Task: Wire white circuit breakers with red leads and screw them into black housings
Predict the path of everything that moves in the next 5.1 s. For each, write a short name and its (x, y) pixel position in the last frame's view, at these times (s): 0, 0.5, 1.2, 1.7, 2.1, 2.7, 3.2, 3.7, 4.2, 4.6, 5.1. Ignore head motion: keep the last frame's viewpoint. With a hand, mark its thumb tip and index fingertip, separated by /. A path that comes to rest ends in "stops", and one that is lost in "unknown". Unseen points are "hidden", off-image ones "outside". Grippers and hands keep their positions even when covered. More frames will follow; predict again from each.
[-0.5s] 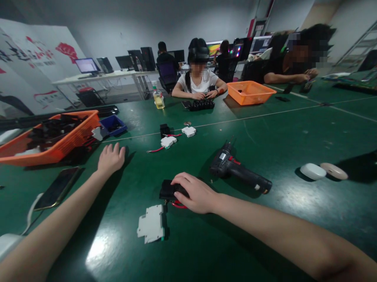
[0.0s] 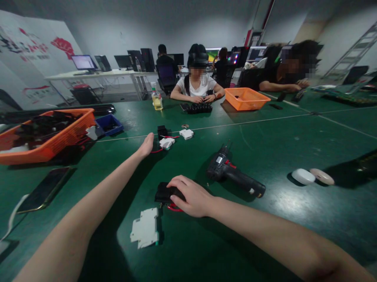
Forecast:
black plastic housing: (170, 194) (169, 194) (165, 190) (167, 188) (167, 188) (167, 188) (167, 188) (167, 188) (167, 188) (168, 185) (187, 173)
right hand: (172, 198)/(167, 188) (172, 199)/(166, 188) (174, 196)/(167, 182) (184, 209)/(190, 217) (186, 220)/(197, 226) (186, 222)/(198, 227) (186, 216)/(193, 223) (184, 211)/(175, 194) (186, 208)/(183, 206) (183, 210)/(172, 194) (187, 201)/(185, 179)

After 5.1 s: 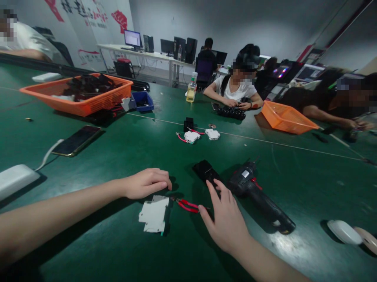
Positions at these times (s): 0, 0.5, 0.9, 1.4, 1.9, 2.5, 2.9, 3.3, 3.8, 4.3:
short red lead with ring terminal: (188, 208) (190, 207) (193, 192) (198, 180) (198, 180) (198, 180) (204, 180) (208, 177) (200, 184) (198, 179)
longer red lead with terminals: (191, 204) (195, 204) (196, 191) (203, 181) (203, 181) (203, 181) (203, 181) (208, 175) (212, 177) (212, 177)
left hand: (168, 185)/(172, 192) (170, 185)/(168, 191) (168, 195)/(175, 197) (169, 181)/(170, 190) (168, 189)/(156, 194) stops
right hand: (203, 204)/(207, 181) (201, 220)/(195, 214) (201, 214)/(194, 196) (200, 215)/(192, 195) (198, 232)/(189, 230) (190, 220)/(183, 202) (202, 210)/(199, 193) (203, 208)/(202, 189) (203, 229)/(195, 225) (203, 214)/(196, 202)

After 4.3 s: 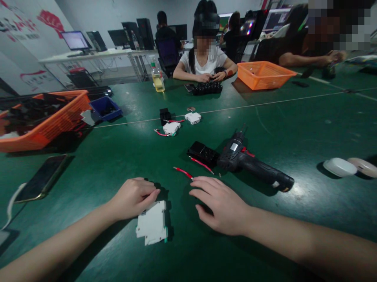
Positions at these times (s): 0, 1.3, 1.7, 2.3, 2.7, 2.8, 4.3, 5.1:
right hand: (199, 206)/(189, 196) (200, 194)/(204, 203) (201, 193)/(200, 194) (202, 193)/(198, 195) stops

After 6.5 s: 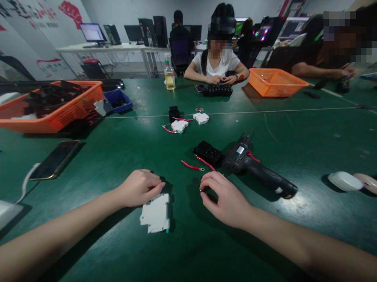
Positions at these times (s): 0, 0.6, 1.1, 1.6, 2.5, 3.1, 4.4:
white circuit breaker with green switch: (156, 213) (156, 213) (156, 213) (156, 213) (146, 170) (156, 172) (156, 174)
left hand: (164, 185)/(153, 193) (164, 185)/(153, 193) (162, 200)/(153, 198) (143, 233)/(154, 199) (142, 176)/(150, 159) (146, 177)/(160, 163) (143, 158)/(146, 161)

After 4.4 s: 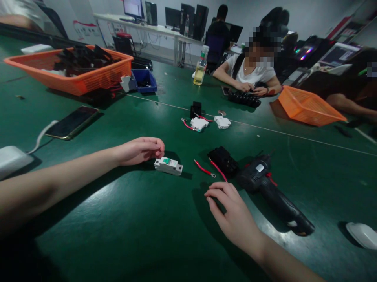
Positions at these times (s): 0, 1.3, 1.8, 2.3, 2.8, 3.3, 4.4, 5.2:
short red lead with ring terminal: (204, 169) (204, 169) (204, 169) (204, 169) (204, 169) (203, 168) (204, 166) (174, 194)
left hand: (162, 147)/(163, 151) (164, 150)/(165, 154) (164, 151)/(164, 155) (164, 150)/(165, 155) (166, 177)/(172, 168) (165, 173)/(173, 170) (168, 173)/(168, 168) (168, 179)/(167, 169)

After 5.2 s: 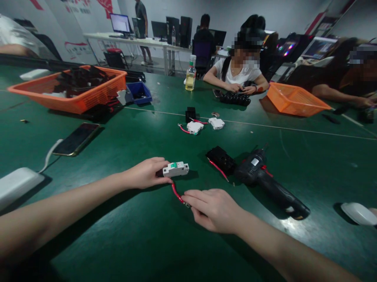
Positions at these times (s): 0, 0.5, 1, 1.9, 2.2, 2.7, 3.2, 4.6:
white circuit breaker with green switch: (176, 170) (183, 169) (188, 168) stops
short red lead with ring terminal: (178, 195) (179, 196) (180, 196) (172, 185) (171, 185) (171, 185) (172, 185) (159, 157)
left hand: (171, 182)/(169, 174) (169, 180)/(179, 163) (167, 188)/(177, 186) (165, 192)/(170, 192) (166, 192)/(170, 193) (167, 192)/(170, 193) (167, 191)/(171, 194) (159, 157)/(165, 150)
right hand: (194, 209)/(182, 200) (195, 207)/(187, 204) (195, 205)/(187, 200) (202, 187)/(198, 187) (219, 170)/(222, 181) (222, 165)/(228, 179) (223, 165)/(227, 178) (204, 183)/(206, 185)

